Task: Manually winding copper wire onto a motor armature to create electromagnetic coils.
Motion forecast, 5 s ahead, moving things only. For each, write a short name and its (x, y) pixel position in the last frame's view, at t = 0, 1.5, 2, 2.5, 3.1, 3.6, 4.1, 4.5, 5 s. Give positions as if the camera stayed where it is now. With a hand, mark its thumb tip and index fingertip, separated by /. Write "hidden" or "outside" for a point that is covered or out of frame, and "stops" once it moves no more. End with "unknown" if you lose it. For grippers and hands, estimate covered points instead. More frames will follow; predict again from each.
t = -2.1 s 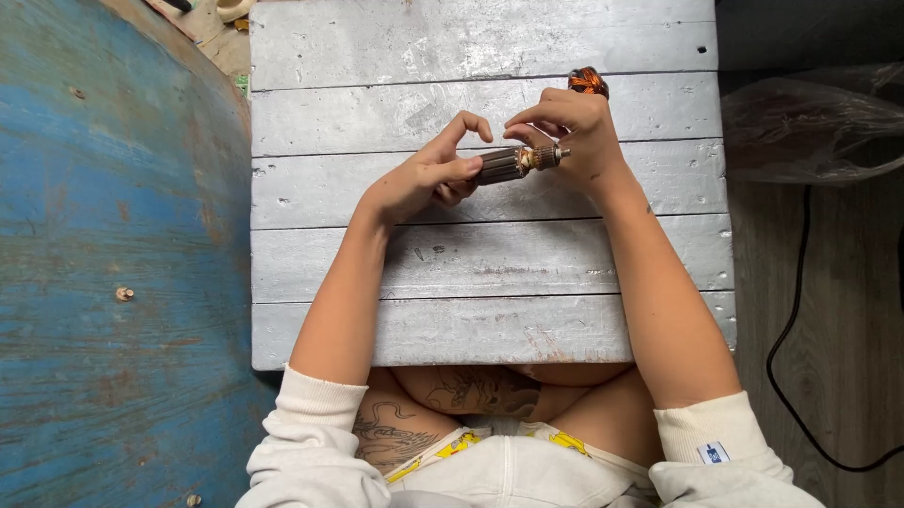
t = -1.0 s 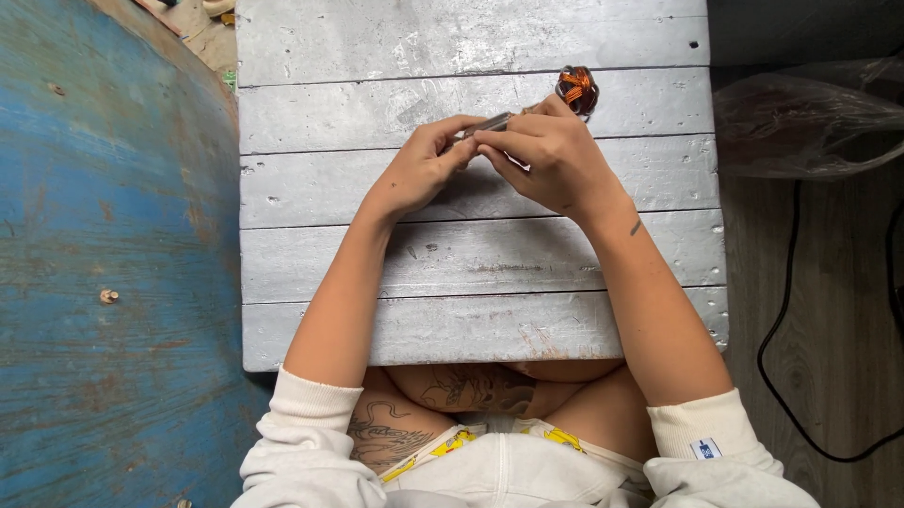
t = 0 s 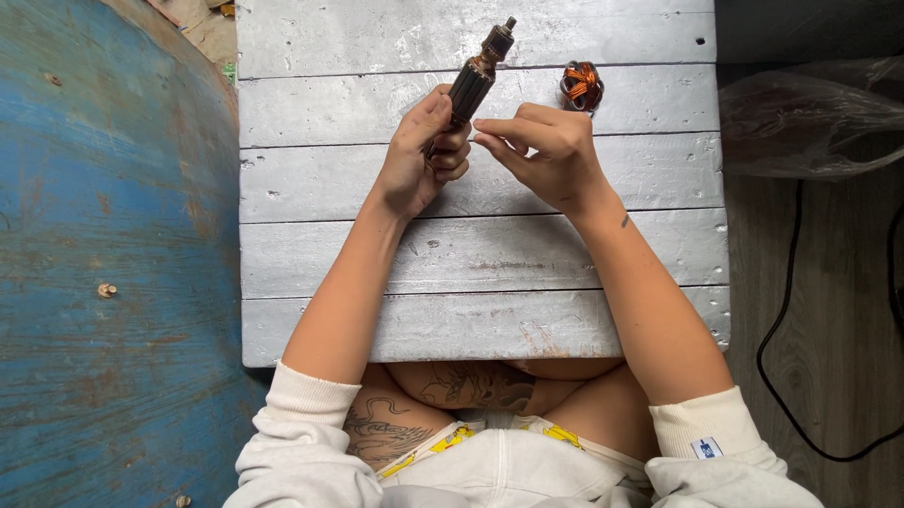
motor armature with copper windings: (472, 86) (491, 147) (498, 193) (480, 170) (474, 99) (450, 77) (449, 115) (471, 159) (473, 159)
left hand: (447, 95)/(473, 97) (466, 149)/(483, 146) (476, 192)/(476, 212) (478, 165)/(458, 185) (455, 110)/(473, 129) (418, 87)/(468, 100) (420, 116)/(471, 134) (448, 158)/(480, 156) (451, 161)/(458, 157)
right hand: (483, 134)/(478, 128) (498, 131)/(498, 128) (485, 153)/(511, 143) (476, 148)/(484, 150) (480, 145)/(461, 136) (485, 133)/(467, 125) (486, 130)/(484, 124) (487, 123)/(493, 127) (506, 129)/(502, 131)

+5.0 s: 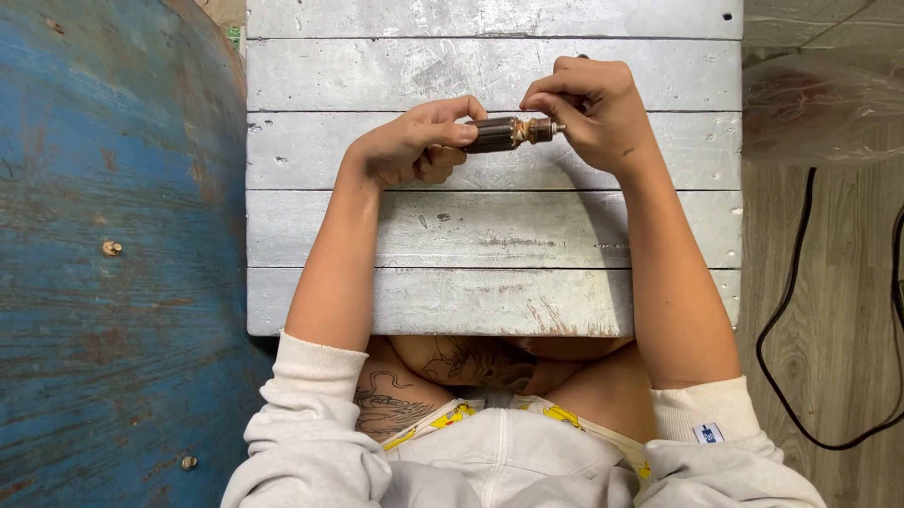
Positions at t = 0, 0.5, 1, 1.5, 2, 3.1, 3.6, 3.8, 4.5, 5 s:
motor armature with copper windings: (494, 134) (516, 176) (504, 127) (480, 58) (481, 92) (508, 128) (509, 132) (505, 132) (502, 136) (509, 127)
left hand: (472, 135)/(479, 131) (497, 171)/(500, 167) (503, 134)/(512, 148) (461, 68)/(493, 68) (458, 99)/(482, 104) (487, 142)/(513, 138) (486, 145)/(506, 147) (482, 144)/(499, 136) (479, 146)/(476, 120) (489, 134)/(482, 113)
right hand: (530, 103)/(526, 105) (512, 142)/(514, 133) (513, 124)/(515, 124) (503, 111)/(486, 85) (495, 114)/(503, 118) (505, 142)/(500, 116) (494, 154)/(492, 121) (486, 144)/(486, 114) (491, 153)/(484, 116) (486, 149)/(501, 115)

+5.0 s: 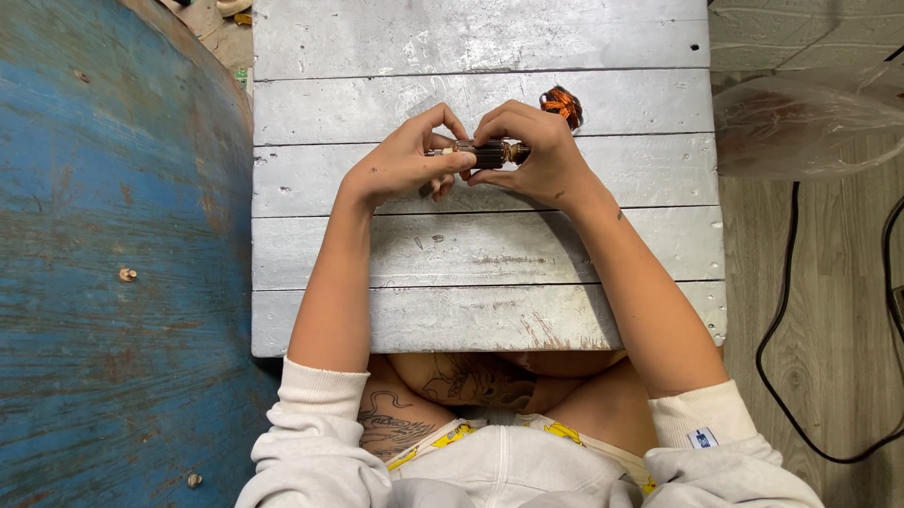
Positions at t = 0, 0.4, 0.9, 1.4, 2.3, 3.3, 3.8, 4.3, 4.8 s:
motor armature with copper windings: (487, 154) (491, 152) (491, 151) (494, 152) (490, 149) (512, 133) stops
left hand: (469, 161)/(463, 142) (468, 159)/(467, 138) (472, 156)/(469, 140) (476, 153)/(467, 140) (472, 123)/(466, 131) (484, 140)/(495, 121) (491, 141)/(499, 116) (497, 142)/(501, 120) (497, 146)/(496, 126)
right hand: (467, 175)/(478, 144) (479, 157)/(476, 142) (479, 170)/(479, 140) (462, 168)/(464, 140) (467, 168)/(470, 137) (483, 150)/(495, 112) (486, 155)/(495, 111) (491, 157)/(492, 108) (485, 165)/(490, 113)

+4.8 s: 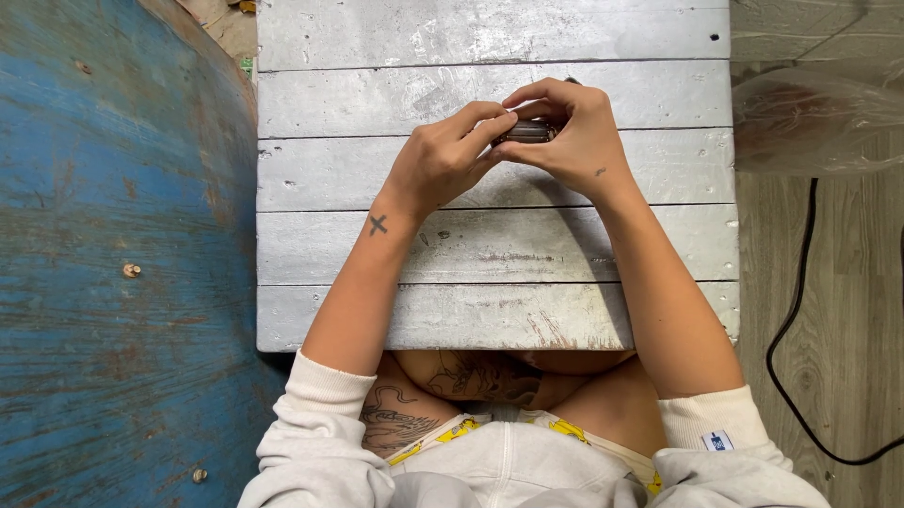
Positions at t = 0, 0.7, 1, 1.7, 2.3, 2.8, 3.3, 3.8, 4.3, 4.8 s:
motor armature with copper windings: (525, 131) (521, 128) (516, 112) (485, 72) (473, 66) (476, 114) (472, 193) (500, 207) (481, 163) (448, 112)
left hand: (510, 140)/(510, 119) (511, 139)/(508, 107) (502, 128)/(495, 98) (487, 105)/(479, 78) (453, 87)/(479, 94) (455, 126)/(473, 133) (452, 205)/(460, 200) (485, 213)/(481, 210) (475, 178)/(479, 170) (443, 131)/(443, 118)
right hand: (497, 159)/(505, 106) (491, 154)/(503, 104) (486, 141)/(539, 35) (495, 109)/(497, 119) (505, 108)/(507, 123) (499, 133)/(505, 142) (488, 177)/(508, 167) (505, 174)/(513, 173) (482, 157)/(499, 166) (473, 156)/(459, 123)

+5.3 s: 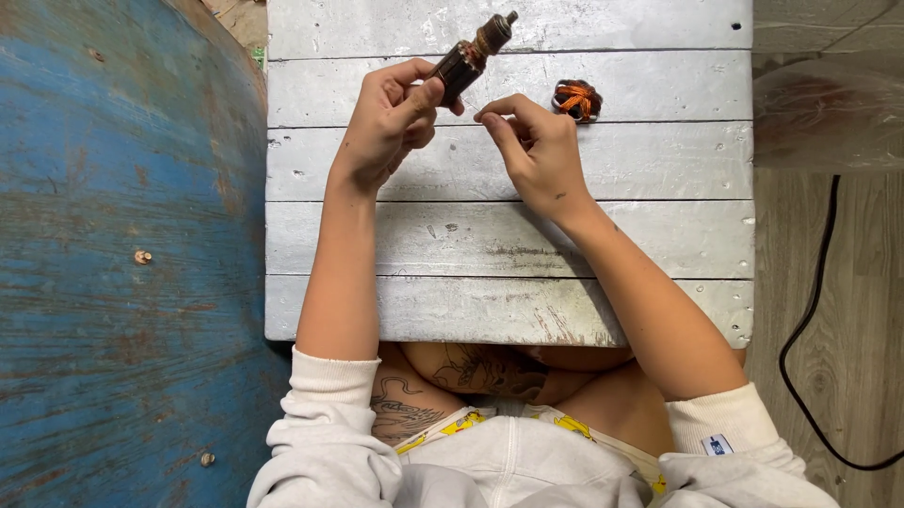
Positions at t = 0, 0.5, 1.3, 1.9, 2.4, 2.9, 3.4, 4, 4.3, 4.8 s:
motor armature with copper windings: (458, 72) (473, 136) (486, 178) (468, 86) (459, 70) (470, 159) (468, 153) (475, 154) (479, 155) (486, 160)
left hand: (440, 87)/(455, 82) (452, 150)/(460, 151) (468, 181)/(463, 184) (463, 100)/(463, 98) (443, 83)/(456, 80) (445, 171)/(458, 168) (443, 157)/(459, 168) (457, 152)/(465, 171) (461, 154)/(469, 172) (476, 155)/(478, 179)
right hand: (486, 118)/(477, 121) (504, 134)/(496, 139) (490, 161)/(508, 164) (498, 126)/(494, 70) (498, 106)/(488, 114) (520, 144)/(484, 98) (489, 157)/(493, 98) (498, 145)/(483, 144) (496, 154)/(485, 145) (486, 163)/(475, 154)

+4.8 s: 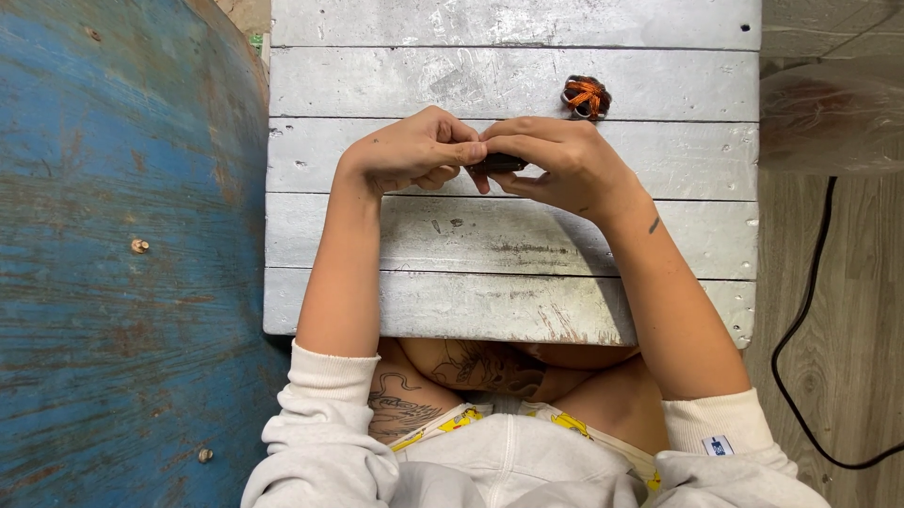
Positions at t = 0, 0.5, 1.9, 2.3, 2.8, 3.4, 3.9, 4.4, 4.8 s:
motor armature with copper windings: (497, 157) (496, 155) (500, 150) (501, 150) (500, 149) (505, 150) (514, 139) (520, 132) (520, 132)
left hand: (487, 151)/(488, 175) (489, 150)/(490, 175) (471, 171)/(479, 175) (479, 168)/(473, 178) (482, 166)/(492, 169) (483, 162)/(473, 176) (493, 150)/(502, 104) (495, 142)/(493, 104) (498, 141)/(495, 112)
right hand: (496, 160)/(486, 150) (491, 161)/(478, 148) (493, 159)/(479, 133) (489, 157)/(479, 143) (490, 160)/(473, 131) (492, 160)/(480, 131) (501, 148)/(493, 120) (500, 137)/(500, 121) (502, 136)/(502, 123)

